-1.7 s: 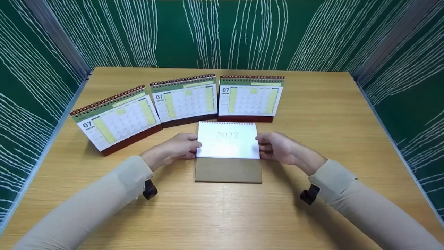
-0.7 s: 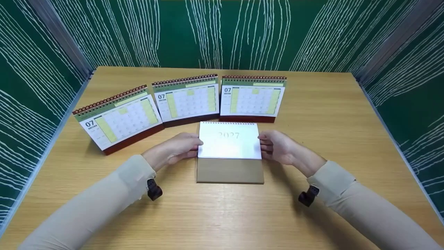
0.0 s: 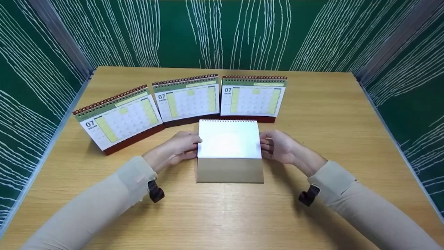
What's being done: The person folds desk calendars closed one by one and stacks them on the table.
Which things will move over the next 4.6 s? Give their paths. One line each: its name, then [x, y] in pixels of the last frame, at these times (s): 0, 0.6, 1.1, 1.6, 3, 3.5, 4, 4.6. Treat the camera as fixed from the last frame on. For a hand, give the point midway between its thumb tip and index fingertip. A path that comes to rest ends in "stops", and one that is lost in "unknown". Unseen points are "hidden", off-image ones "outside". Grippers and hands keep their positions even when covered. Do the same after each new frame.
white desk calendar with tan base: [230, 150] [232, 147] [233, 146] [237, 145] [286, 147] [302, 146] [312, 147] [314, 143]
left hand: [211, 137] [211, 137] [213, 135] [216, 133] [263, 131] [278, 132] [288, 132] [294, 132]
right hand: [268, 136] [268, 135] [271, 135] [275, 130] [324, 132] [339, 133] [348, 133] [350, 130]

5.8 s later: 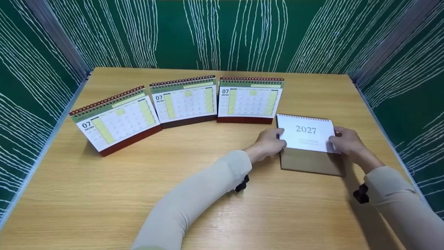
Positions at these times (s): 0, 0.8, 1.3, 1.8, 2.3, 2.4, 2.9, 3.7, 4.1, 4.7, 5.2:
white desk calendar with tan base: [310, 144] [295, 138] stops
left hand: [292, 135] [256, 116] [229, 99] [225, 97] [226, 98] [227, 100] [231, 105] stops
right hand: [344, 132] [329, 113] [313, 97] [306, 84] [299, 85] [297, 86] [290, 87] [287, 91] [288, 88] [289, 82] [290, 78]

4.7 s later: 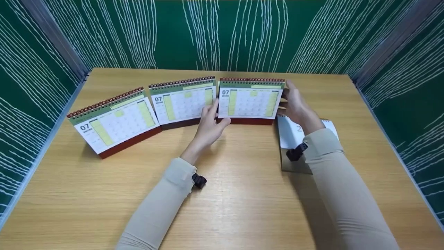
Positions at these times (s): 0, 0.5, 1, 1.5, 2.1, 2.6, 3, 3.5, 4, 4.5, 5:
left hand: [232, 107] [232, 106] [232, 106] [232, 106] [232, 106] [232, 106] [232, 107] [231, 107] [227, 101] stops
right hand: [289, 83] [291, 78] [291, 76] [292, 68] [296, 61] [300, 61] [302, 63] [304, 66] [301, 73] [303, 79] [296, 87]

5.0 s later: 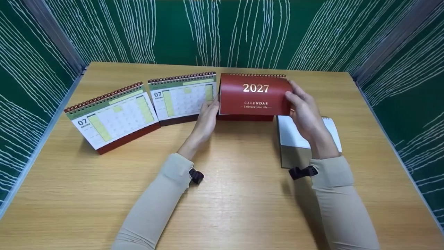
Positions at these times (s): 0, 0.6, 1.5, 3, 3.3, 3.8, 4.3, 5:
left hand: [226, 96] [226, 96] [230, 92] [229, 87] [229, 88] [229, 92] [229, 90] [226, 89]
right hand: [297, 83] [292, 90] stops

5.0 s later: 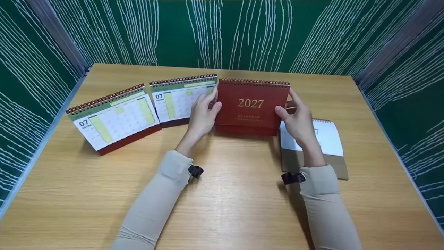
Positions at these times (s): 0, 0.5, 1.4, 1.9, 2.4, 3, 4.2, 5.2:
red-covered desk calendar: [251, 107] [251, 108] [237, 117] [234, 121] [234, 124] [234, 128] [235, 135] [235, 143]
left hand: [228, 91] [227, 91] [214, 97] [212, 101] [213, 103] [214, 107] [215, 116] [217, 123]
right hand: [291, 94] [290, 95] [278, 100] [273, 103] [272, 107] [272, 109] [269, 115] [268, 125]

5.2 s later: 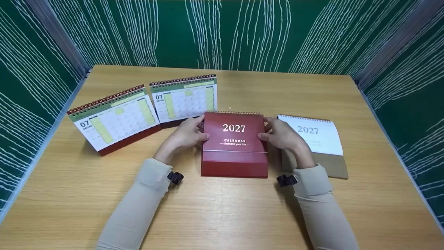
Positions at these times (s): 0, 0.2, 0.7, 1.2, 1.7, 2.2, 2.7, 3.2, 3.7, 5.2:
left hand: [217, 123] [219, 125] [220, 133] [220, 135] [217, 129] [219, 125] [223, 108] [229, 119] [231, 128] [233, 134]
right hand: [267, 125] [268, 126] [265, 134] [266, 136] [265, 134] [271, 122] [268, 108] [259, 119] [251, 129] [246, 136]

